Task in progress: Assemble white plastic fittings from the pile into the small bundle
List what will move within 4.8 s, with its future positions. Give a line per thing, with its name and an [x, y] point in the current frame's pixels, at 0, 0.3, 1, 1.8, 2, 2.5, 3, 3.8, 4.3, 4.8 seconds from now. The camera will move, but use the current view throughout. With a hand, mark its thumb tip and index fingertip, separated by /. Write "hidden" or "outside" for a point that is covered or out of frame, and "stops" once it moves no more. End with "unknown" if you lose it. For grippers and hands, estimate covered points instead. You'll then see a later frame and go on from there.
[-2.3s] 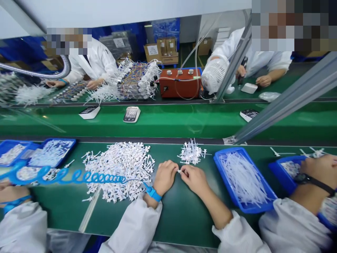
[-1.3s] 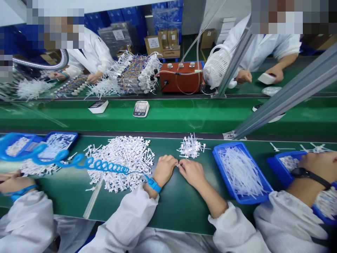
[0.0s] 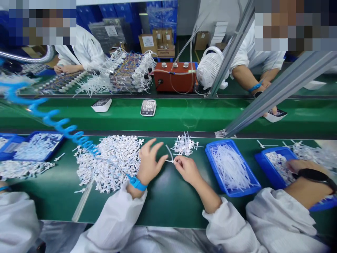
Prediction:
thin translucent tube: [170, 152] [170, 161] hidden hidden hidden hidden hidden hidden hidden hidden
white plastic fitting: hidden hidden hidden hidden [153, 155] [171, 163] [165, 166] [173, 164] [170, 165] [170, 164]
left hand: [166, 157]/[165, 147] [172, 163]/[174, 161] [177, 145]/[178, 143] [147, 158]/[148, 153] [152, 159]/[155, 149] [172, 165]/[173, 162] [223, 165]/[225, 166] [183, 154]/[187, 153] [167, 163]/[169, 164] [167, 162]/[169, 163]
right hand: [175, 161]/[174, 163] [177, 163]/[177, 166] [172, 167]/[172, 169] [172, 170]/[171, 171] [171, 166]/[170, 168] [172, 163]/[170, 167] [325, 147]/[306, 152] [193, 162]/[194, 162] [172, 166]/[173, 168] [172, 166]/[174, 169]

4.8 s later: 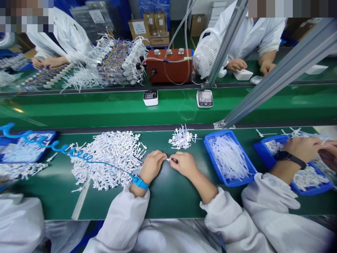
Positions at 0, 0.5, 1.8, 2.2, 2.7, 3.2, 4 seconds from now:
left hand: [165, 157]/[167, 158] [165, 157]/[167, 158] [166, 157]/[167, 159] [166, 159]/[168, 159] [166, 157]/[168, 157] [166, 159]/[168, 159] [147, 148]/[146, 146]

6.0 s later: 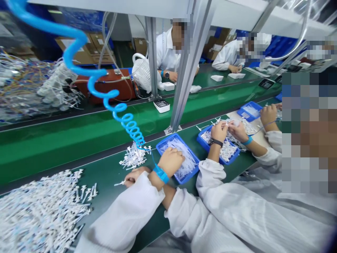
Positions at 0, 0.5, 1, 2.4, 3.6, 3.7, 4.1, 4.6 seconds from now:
left hand: [182, 160]/[181, 162] [184, 160]/[182, 161] [129, 171]/[139, 165] [118, 180]/[121, 179] [120, 180]/[123, 180] stops

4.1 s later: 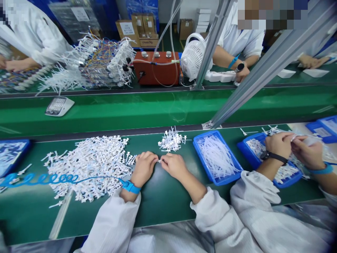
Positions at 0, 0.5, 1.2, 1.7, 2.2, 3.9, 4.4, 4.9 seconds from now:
left hand: [157, 158]/[158, 161] [158, 158]/[159, 159] [158, 160]/[160, 160] [157, 159]/[159, 160] [156, 157]/[156, 152] [140, 156]/[138, 153] unknown
right hand: [161, 162]/[163, 163] [162, 161]/[163, 162] [162, 161]/[163, 162] [161, 161]/[162, 161] [162, 159]/[162, 161] [160, 161]/[158, 161] stops

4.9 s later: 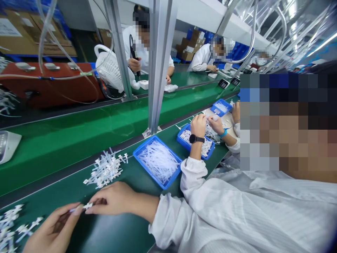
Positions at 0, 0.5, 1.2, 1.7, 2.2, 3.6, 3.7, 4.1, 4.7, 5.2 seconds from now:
white plastic fitting: [85, 207] [86, 207] [90, 203] [90, 205] [90, 206] [86, 211] [87, 210] [91, 204] [94, 201] [94, 201]
thin translucent tube: hidden hidden hidden hidden hidden hidden outside [80, 208] hidden hidden
right hand: [86, 214]/[90, 205] [89, 207]/[92, 203] [92, 203]/[92, 204] [96, 201]/[98, 202] [200, 118]/[194, 131] [96, 207]/[95, 206] [97, 206]/[95, 205] [99, 202]/[99, 201] stops

